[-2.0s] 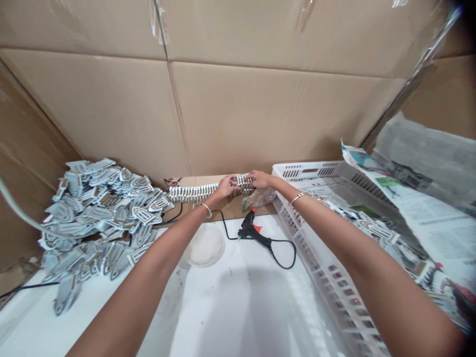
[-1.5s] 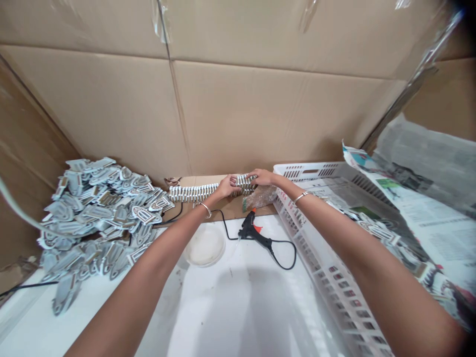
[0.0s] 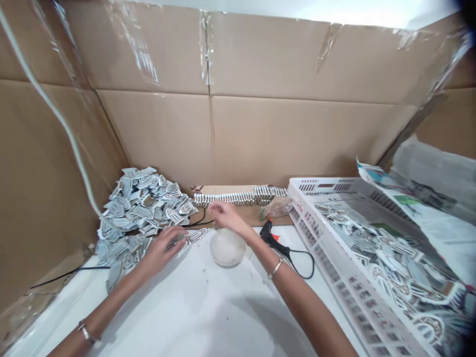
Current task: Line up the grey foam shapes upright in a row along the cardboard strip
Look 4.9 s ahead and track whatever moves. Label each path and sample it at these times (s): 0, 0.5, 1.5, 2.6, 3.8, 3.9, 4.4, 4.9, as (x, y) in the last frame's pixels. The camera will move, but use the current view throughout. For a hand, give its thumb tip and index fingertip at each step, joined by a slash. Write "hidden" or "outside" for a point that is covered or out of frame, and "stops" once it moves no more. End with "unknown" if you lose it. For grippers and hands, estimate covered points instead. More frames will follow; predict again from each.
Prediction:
grey foam shape: hidden (176, 246) (174, 262) (180, 259) (179, 258) (178, 259) (183, 261) (183, 266)
white plastic bowl: (228, 248) (228, 252) (240, 255) stops
left hand: (185, 239)/(188, 236) (175, 260)/(183, 249) (176, 265)/(181, 257) (195, 234)/(198, 233) (182, 264)/(180, 252) (182, 265)/(180, 252) (182, 268)/(183, 251) (177, 253)/(178, 249)
right hand: (214, 209)/(210, 209) (204, 266)/(205, 240) (187, 281)/(186, 278) (170, 310)/(172, 306) stops

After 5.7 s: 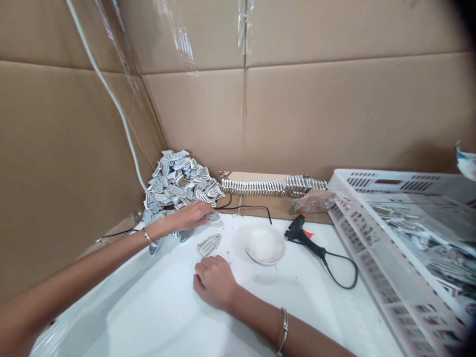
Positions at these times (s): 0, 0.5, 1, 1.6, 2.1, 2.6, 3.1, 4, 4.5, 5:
grey foam shape: (209, 244) (213, 244) (214, 242) (211, 238) (211, 238) (211, 239) (212, 238) (215, 224) (271, 174) (278, 175)
grey foam shape: (212, 216) (210, 242) (213, 241) (209, 236) (209, 236) (210, 237) (211, 236) (215, 222) (270, 172) (277, 174)
left hand: (210, 221)/(215, 217) (210, 247)/(203, 246) (211, 246)/(203, 245) (209, 242)/(196, 244) (209, 242)/(196, 245) (209, 244)/(201, 243) (210, 244)/(202, 240) (209, 232)/(203, 232) (239, 208)/(228, 192) (243, 209)/(238, 198)
right hand: (198, 277)/(199, 277) (196, 278)/(198, 276) (196, 278)/(197, 275) (197, 278)/(198, 276) (197, 278)/(198, 277) (196, 279)/(197, 276) (196, 278)/(197, 276) (208, 227)/(209, 231) (264, 181)/(269, 178) (274, 176)/(279, 174)

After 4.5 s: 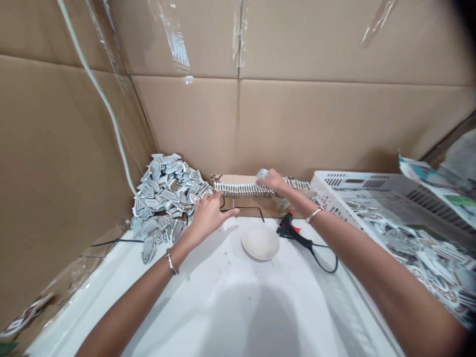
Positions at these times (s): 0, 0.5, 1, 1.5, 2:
left hand: (236, 209)/(224, 194) (240, 209)/(234, 200) (238, 211)/(234, 205) (239, 212)/(234, 207) (239, 214)/(234, 209)
right hand: (257, 183)/(261, 180) (265, 178)/(269, 176) (264, 181)/(269, 178) (267, 182)/(270, 177) (268, 183)/(272, 177)

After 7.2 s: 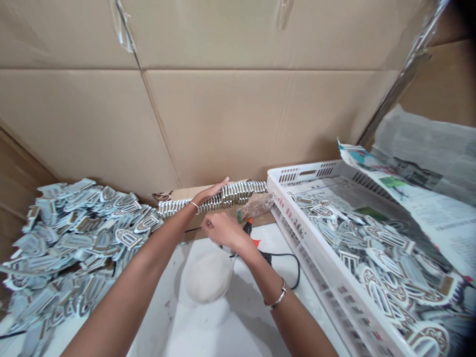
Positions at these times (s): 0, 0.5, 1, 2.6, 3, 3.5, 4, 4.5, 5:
right hand: (210, 227)/(207, 232) (212, 224)/(209, 230) (225, 197)/(224, 193) (235, 190)/(226, 189) (229, 192)/(223, 192) stops

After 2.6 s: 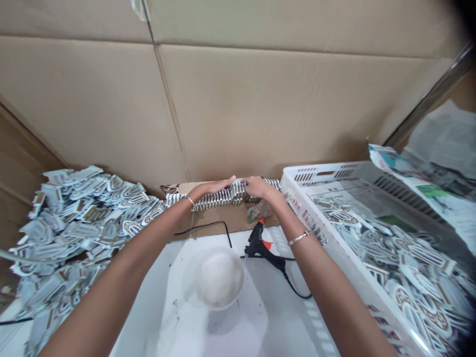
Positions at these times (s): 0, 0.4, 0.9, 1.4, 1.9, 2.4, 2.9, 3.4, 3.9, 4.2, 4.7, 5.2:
right hand: (247, 188)/(237, 186) (241, 189)/(233, 188) (241, 190)/(234, 190) (241, 191)/(235, 190) (242, 191)/(235, 191) (242, 191)/(235, 191) (241, 191)/(235, 189) (237, 190)/(231, 185) (228, 191)/(224, 183) (228, 193)/(223, 187) (210, 218)/(202, 207) (210, 222)/(201, 211)

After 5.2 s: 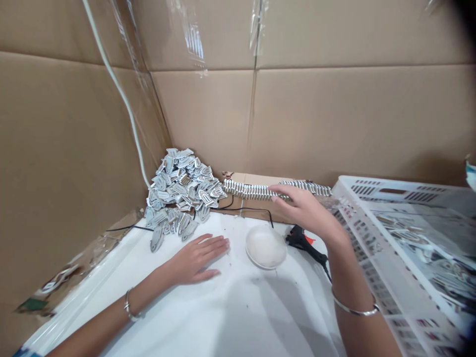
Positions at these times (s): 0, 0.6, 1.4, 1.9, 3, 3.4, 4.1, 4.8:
left hand: (218, 273)/(232, 248) (224, 291)/(240, 256) (219, 263)/(230, 252) (235, 302)/(252, 278) (211, 207)/(211, 195) (214, 203)/(214, 193) (228, 194)/(227, 182) (253, 181)/(246, 184)
right hand: (276, 197)/(266, 190) (276, 197)/(266, 190) (293, 191)/(282, 187) (314, 188)/(300, 185) (315, 190)/(299, 187) (308, 191)/(293, 188) (319, 186)/(307, 184) (316, 185)/(304, 182)

